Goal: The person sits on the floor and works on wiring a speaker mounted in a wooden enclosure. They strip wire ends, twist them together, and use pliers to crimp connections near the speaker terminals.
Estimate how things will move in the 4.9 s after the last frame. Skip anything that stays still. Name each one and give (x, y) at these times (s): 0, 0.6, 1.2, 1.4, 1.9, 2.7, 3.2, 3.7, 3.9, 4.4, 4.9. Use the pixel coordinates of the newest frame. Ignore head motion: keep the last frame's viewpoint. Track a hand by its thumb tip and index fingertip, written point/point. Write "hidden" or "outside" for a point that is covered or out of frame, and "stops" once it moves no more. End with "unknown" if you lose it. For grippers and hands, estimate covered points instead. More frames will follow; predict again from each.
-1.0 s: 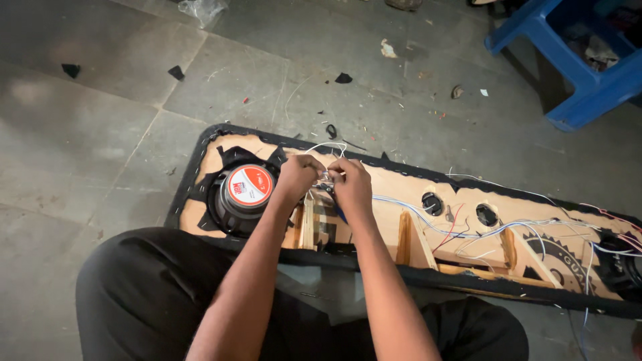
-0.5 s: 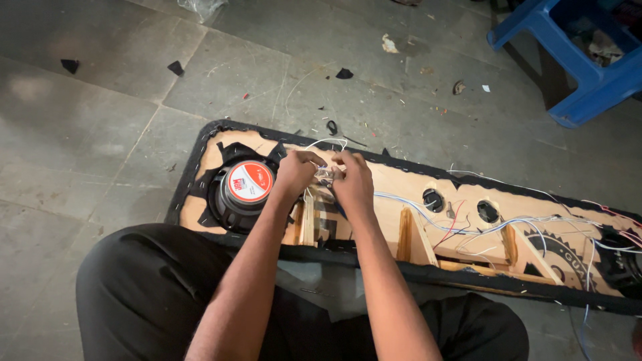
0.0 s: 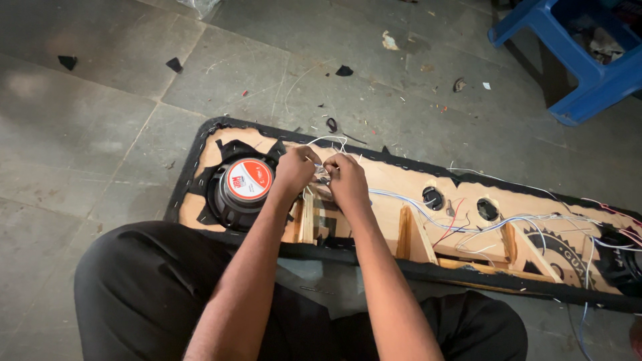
blue-handled pliers: (333, 196) hidden hidden hidden hidden (368, 201) (368, 200) (368, 200) (340, 207) (353, 205) (367, 202)

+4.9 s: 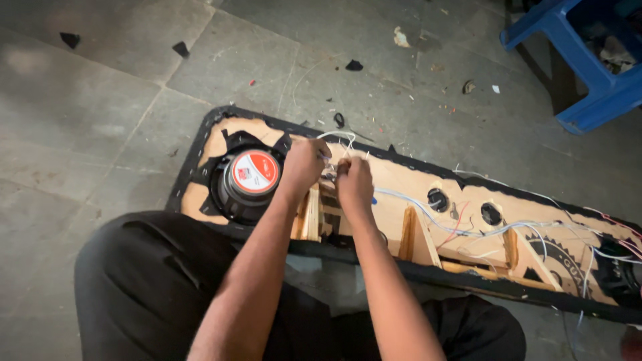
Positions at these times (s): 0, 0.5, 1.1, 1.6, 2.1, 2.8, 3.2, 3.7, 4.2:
blue-handled pliers: (373, 201) (373, 200) (374, 198) (346, 202) (374, 198) (354, 199) (342, 200) (371, 198) (343, 202)
right hand: (340, 163)/(344, 166) (334, 165)/(333, 165) (337, 174)/(333, 154) (334, 158)/(326, 165) (334, 162)/(336, 159) (336, 169)/(335, 155) (338, 163)/(334, 165) (340, 163)/(341, 157) (342, 153)/(337, 168)

